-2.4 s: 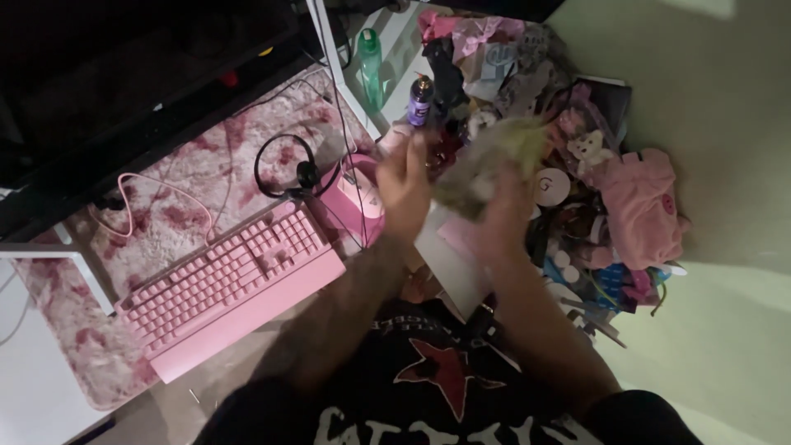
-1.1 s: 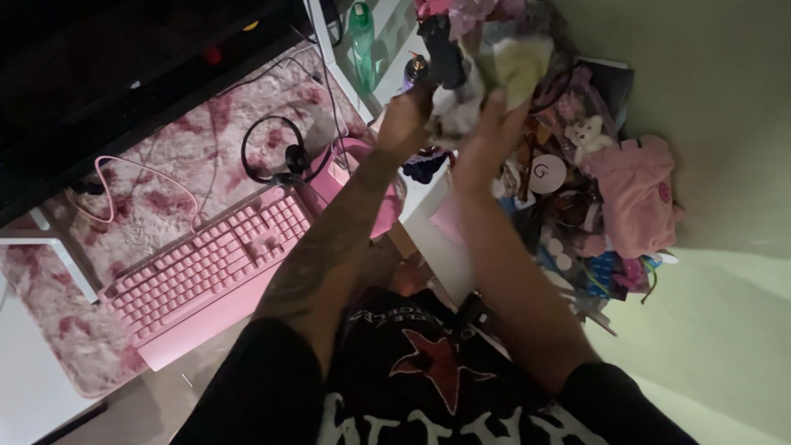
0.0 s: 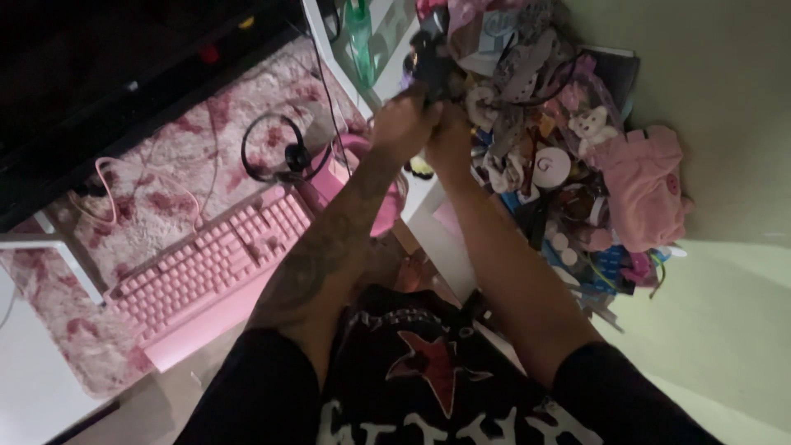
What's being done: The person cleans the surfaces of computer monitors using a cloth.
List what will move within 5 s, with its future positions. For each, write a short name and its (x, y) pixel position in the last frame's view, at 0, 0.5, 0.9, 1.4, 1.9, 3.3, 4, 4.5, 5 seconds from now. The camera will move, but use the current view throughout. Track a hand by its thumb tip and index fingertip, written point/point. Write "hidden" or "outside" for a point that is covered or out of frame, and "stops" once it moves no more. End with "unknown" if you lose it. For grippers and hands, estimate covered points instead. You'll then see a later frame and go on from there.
white and yellow-green cloth: (442, 105) (416, 132) (418, 130) (428, 124) (431, 142) (301, 298) (257, 312) (178, 357) (255, 268)
left hand: (440, 109)/(426, 96) (402, 148)/(403, 136) (407, 153)/(402, 139) (414, 155)/(407, 131) (417, 147)/(428, 153) (286, 294)/(309, 288) (221, 335)/(229, 330) (227, 347)/(228, 341) (205, 347)/(210, 346)
right hand: (429, 114)/(433, 109) (423, 119)/(433, 94) (425, 119)/(434, 96) (436, 117)/(446, 98) (443, 156)/(445, 137) (310, 300)/(289, 272) (273, 314)/(257, 303) (194, 355)/(173, 351) (256, 261)/(250, 250)

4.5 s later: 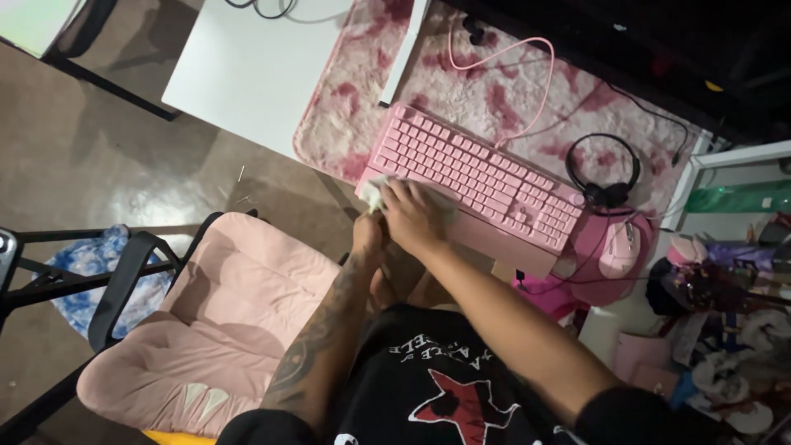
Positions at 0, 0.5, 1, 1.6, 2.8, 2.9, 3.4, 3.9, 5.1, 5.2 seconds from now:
white and yellow-green cloth: (386, 194) (508, 218) (448, 129) (376, 143) (427, 192) (431, 208) (559, 270) (556, 228) (565, 264) (572, 258)
left hand: (382, 213)/(388, 211) (380, 199)/(380, 201) (369, 197)/(369, 191) (370, 195)/(370, 198) (392, 220)/(402, 217) (392, 219)/(404, 219) (420, 227)/(435, 232) (474, 253)/(484, 262) (472, 245)/(478, 248) (473, 245)/(479, 248)
right hand: (394, 206)/(389, 187) (520, 217)/(522, 204) (399, 118)/(399, 107) (366, 140)/(372, 132) (417, 232)/(405, 217) (426, 240)/(417, 225) (527, 276)/(535, 261) (577, 227)/(581, 215) (582, 262)/(593, 255) (587, 248)/(592, 240)

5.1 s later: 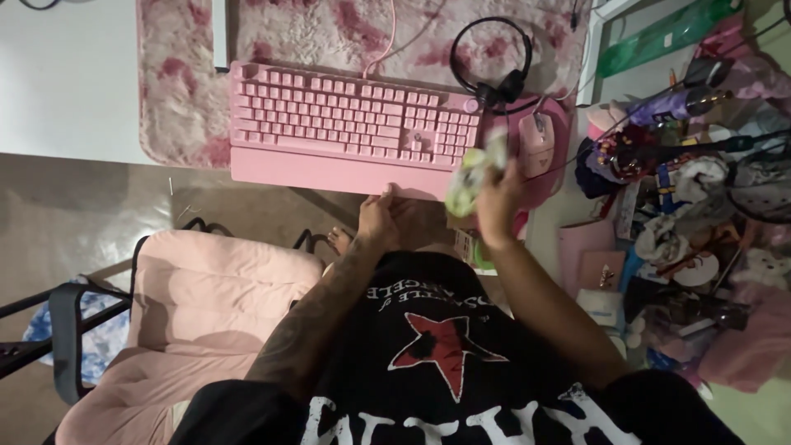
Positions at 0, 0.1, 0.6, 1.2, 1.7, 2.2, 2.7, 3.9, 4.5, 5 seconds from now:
white and yellow-green cloth: (473, 173) (478, 164) (461, 193) (432, 173) (441, 153) (400, 100) (370, 94) (413, 116) (441, 122) (439, 163)
left hand: (387, 186)/(396, 188) (387, 187)/(396, 187) (392, 187)/(403, 189) (377, 188)/(384, 188) (371, 188)/(376, 189) (347, 191)/(354, 195) (325, 190)/(333, 194) (388, 177)/(405, 185) (391, 176)/(411, 185) (395, 178)/(413, 183)
right hand: (488, 165)/(497, 153) (487, 148)/(492, 138) (473, 177)/(476, 170) (442, 150)/(440, 140) (426, 89)/(428, 90) (294, 73)/(300, 77) (262, 77)/(268, 81) (446, 105)/(453, 104) (474, 117)/(485, 109) (444, 200)/(455, 184)

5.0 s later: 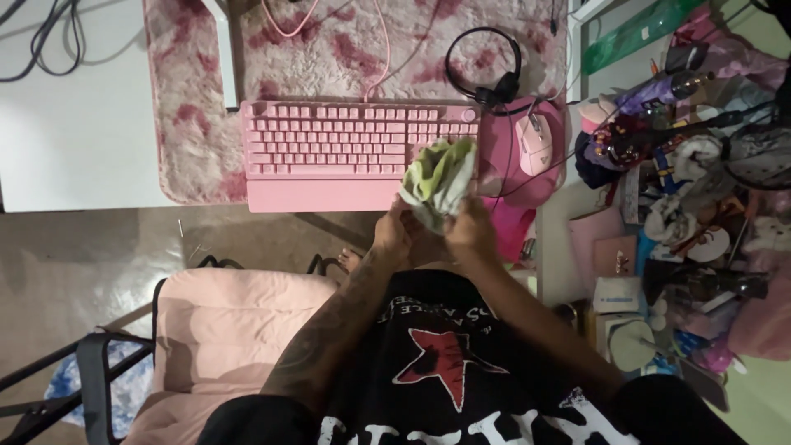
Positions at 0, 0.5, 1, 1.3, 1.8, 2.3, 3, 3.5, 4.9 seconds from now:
white and yellow-green cloth: (439, 179) (412, 188) (387, 164) (381, 167) (435, 199) (596, 267) (624, 214) (582, 205) (480, 218)
black headset: (484, 68) (484, 68) (486, 84) (491, 91) (548, 129) outside (737, 155) (689, 150) (729, 136)
left hand: (398, 198)/(416, 202) (404, 205)/(413, 199) (383, 168)/(374, 188) (382, 177)/(372, 182) (438, 158)/(437, 167) (677, 214)/(724, 111) (690, 138)/(682, 124) (639, 148)/(630, 137) (462, 206)/(472, 194)
right hand: (447, 215)/(457, 199) (453, 186)/(448, 184) (489, 122)/(493, 99) (478, 128)/(490, 107) (578, 188)/(587, 166) outside (729, 180)/(732, 164) (677, 169)/(674, 162) (491, 225)/(467, 210)

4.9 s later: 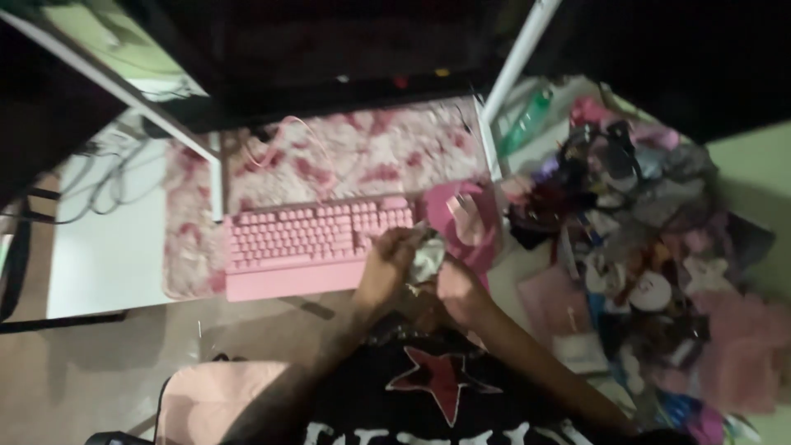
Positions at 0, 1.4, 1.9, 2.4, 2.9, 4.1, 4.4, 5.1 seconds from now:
white and yellow-green cloth: (426, 257) (330, 277) (337, 275) (296, 223) (189, 88) (234, 161) (193, 129) (344, 45)
left hand: (409, 248)/(416, 237) (322, 268)/(329, 264) (300, 270)/(318, 266) (279, 255)/(286, 245) (229, 238)/(230, 229) (245, 204)/(230, 196) (216, 175)/(201, 164) (244, 114)/(251, 97)
right hand: (435, 261)/(415, 252) (333, 282)/(332, 247) (339, 261)/(333, 256) (304, 210)/(298, 193) (197, 100)/(205, 69) (229, 156)/(249, 153) (190, 111)/(215, 110) (286, 77)/(289, 28)

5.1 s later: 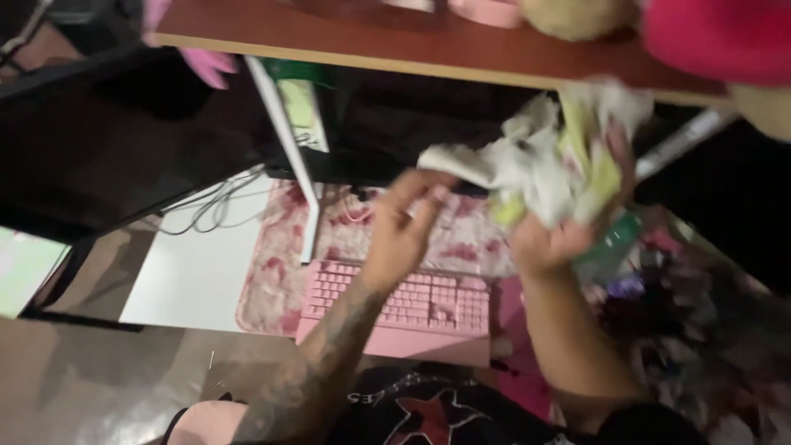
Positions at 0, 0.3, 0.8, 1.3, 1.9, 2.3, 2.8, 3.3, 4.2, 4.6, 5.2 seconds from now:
white and yellow-green cloth: (556, 161) (479, 145) (587, 167) (643, 179) (616, 297) outside (731, 212) (597, 259) (238, 302) (258, 320) hidden
left hand: (441, 187)/(447, 176) (465, 148)/(458, 111) (539, 236)/(543, 213) (556, 252)/(559, 240) (599, 294)/(607, 267) (757, 289)/(789, 275) (650, 267)/(662, 262) (523, 283)/(529, 257) (238, 341)/(215, 326) (225, 408)/(201, 400) outside
right hand: (493, 170)/(512, 137) (480, 162)/(493, 132) (705, 147)/(753, 145) (637, 182)/(668, 185) (602, 320)/(636, 294) outside (769, 200)/outside (611, 271)/(629, 251) (247, 293)/(247, 279) (264, 321)/(258, 300) outside

